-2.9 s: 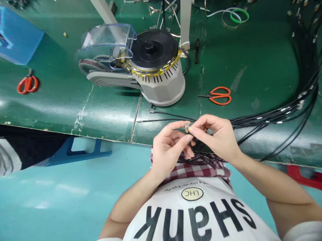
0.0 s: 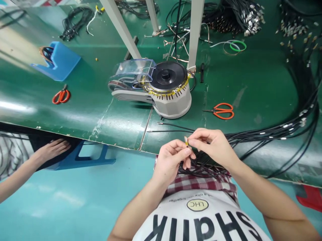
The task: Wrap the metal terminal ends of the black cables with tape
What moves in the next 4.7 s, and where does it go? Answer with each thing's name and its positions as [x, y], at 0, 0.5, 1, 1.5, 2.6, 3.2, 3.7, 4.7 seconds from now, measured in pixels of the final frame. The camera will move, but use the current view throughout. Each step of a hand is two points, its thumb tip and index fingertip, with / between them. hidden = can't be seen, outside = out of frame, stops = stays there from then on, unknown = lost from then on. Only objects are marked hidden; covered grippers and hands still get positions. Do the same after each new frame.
black cable with metal terminal: [187, 143] [188, 144] [187, 145] [180, 142] hidden hidden hidden hidden
black cable with metal terminal: [176, 126] [176, 126] [176, 126] [176, 126] [181, 135] [192, 139] [186, 142] [184, 141]
piece of yellow tape: [187, 143] [189, 145] [187, 146] [180, 144] hidden hidden hidden hidden
left hand: [192, 148]/[188, 152] [192, 149]/[190, 153] [190, 149]/[187, 151] [183, 147]/[181, 147] [172, 136]/[178, 134] [198, 149]/[201, 155] [189, 146]/[192, 151] [189, 146]/[187, 149]
right hand: [188, 142]/[187, 144] [188, 145]/[190, 145] [186, 147]/[188, 146] [186, 136]/[183, 138] [196, 141]/[195, 141] [190, 132]/[189, 135] [192, 66]/[194, 76] [190, 91]/[188, 97]

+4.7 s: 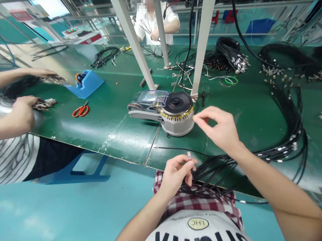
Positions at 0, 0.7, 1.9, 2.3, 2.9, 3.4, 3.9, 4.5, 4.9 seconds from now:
black cable with metal terminal: [190, 157] [194, 154] [195, 156] [195, 156] [196, 157] [196, 157] [196, 157] [196, 158] [194, 161]
piece of yellow tape: [193, 117] [196, 157] [196, 157] [196, 158] [196, 159] [196, 159] [196, 159] [196, 159] [194, 159]
left hand: [195, 161]/[193, 164] [198, 160]/[195, 149] [200, 162]/[196, 151] [201, 162]/[196, 151] [201, 163]/[196, 152] [201, 164]/[197, 153] [201, 164]/[197, 153] [198, 158]/[196, 153] [191, 157]/[195, 154]
right hand: [197, 118]/[195, 122] [197, 157]/[198, 159] [198, 158]/[200, 160] [198, 158]/[200, 162] [199, 160]/[201, 163] [198, 160]/[201, 163] [199, 160]/[202, 162] [198, 159]/[201, 164] [194, 159]/[199, 167]

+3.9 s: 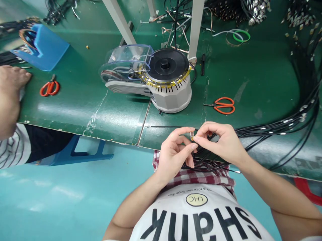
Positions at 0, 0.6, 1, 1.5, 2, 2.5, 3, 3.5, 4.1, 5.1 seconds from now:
black cable with metal terminal: [192, 137] [191, 138] [189, 141] [186, 140] [185, 140] [188, 137] [189, 138] [188, 135] [188, 134] [180, 136]
piece of yellow tape: [192, 139] [192, 139] [189, 139] [187, 140] [185, 140] [189, 136] [190, 137] [188, 135] [188, 135] [180, 136]
left hand: [199, 144]/[194, 131] [194, 138]/[193, 132] [185, 137]/[191, 132] [184, 136]/[187, 134] [178, 133]/[186, 134] [184, 134]/[188, 132] [192, 139]/[187, 135] [193, 139]/[187, 143] [191, 138]/[188, 142] [183, 140]/[181, 144]
right hand: [196, 139]/[199, 142] [195, 138]/[198, 144] [189, 139]/[195, 147] [188, 139]/[192, 147] [188, 139]/[191, 146] [193, 135]/[192, 140] [194, 135]/[193, 141] [192, 133]/[190, 136] [190, 133]/[189, 137] [179, 134]/[178, 137]

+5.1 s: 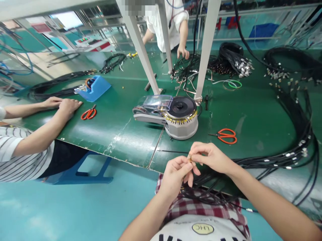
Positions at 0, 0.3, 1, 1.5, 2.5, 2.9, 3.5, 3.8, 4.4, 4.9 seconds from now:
black cable with metal terminal: [174, 152] [174, 152] [186, 153] [188, 154] [195, 161] [195, 162] [197, 161] stops
left hand: [193, 164]/[191, 168] [192, 162]/[190, 165] [186, 179]/[185, 184] [194, 163]/[198, 166] [202, 166]/[207, 171] [202, 168]/[207, 174] [204, 168]/[208, 173] [204, 168]/[208, 176] [203, 166]/[202, 177] [205, 168]/[208, 175]
right hand: [191, 159]/[189, 161] [190, 157]/[189, 159] [198, 156]/[196, 154] [201, 171]/[198, 172] [200, 157]/[198, 161] [201, 159]/[200, 164] [203, 159]/[200, 161] [204, 161]/[203, 162] [204, 160]/[203, 160] [203, 157]/[201, 161]

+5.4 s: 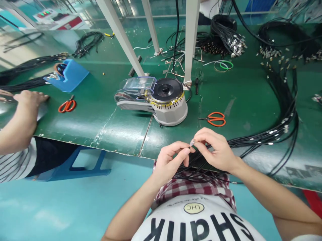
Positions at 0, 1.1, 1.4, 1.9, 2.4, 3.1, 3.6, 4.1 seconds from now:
orange-handled scissors: [214, 119] [227, 159] [227, 162] [227, 165] [229, 161] [225, 164] [222, 165] [219, 141]
black cable with metal terminal: [191, 145] [203, 158] [202, 160] [202, 162] [203, 162] [202, 163] [200, 165] [195, 161]
left hand: [190, 150]/[193, 151] [199, 159]/[202, 158] [198, 162]/[201, 161] [198, 163]/[202, 162] [198, 164]/[200, 163] [198, 164]/[201, 163] [196, 166]/[198, 164] [191, 163]/[193, 162]
right hand: [196, 145]/[194, 147] [225, 174]/[229, 159] [222, 167]/[232, 163] [224, 168]/[235, 164] [222, 165]/[234, 164] [221, 166]/[232, 163] [217, 166]/[231, 164] [215, 144]/[218, 145]

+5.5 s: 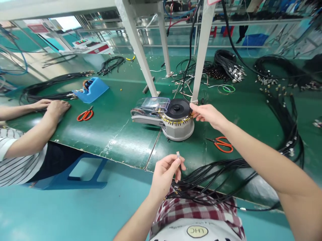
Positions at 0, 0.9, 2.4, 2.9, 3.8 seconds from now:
black cable with metal terminal: [178, 157] [178, 158] [183, 161] stops
piece of yellow tape: [192, 114] [183, 156] [183, 162] stops
left hand: [181, 159]/[184, 162] [180, 160]/[179, 151] [185, 164]/[184, 156] [183, 162]/[184, 156] [187, 167]/[187, 170]
right hand: [190, 105]/[193, 115] [184, 158]/[185, 160] [185, 162]/[186, 165] [185, 163]/[188, 167] [185, 164]/[185, 164]

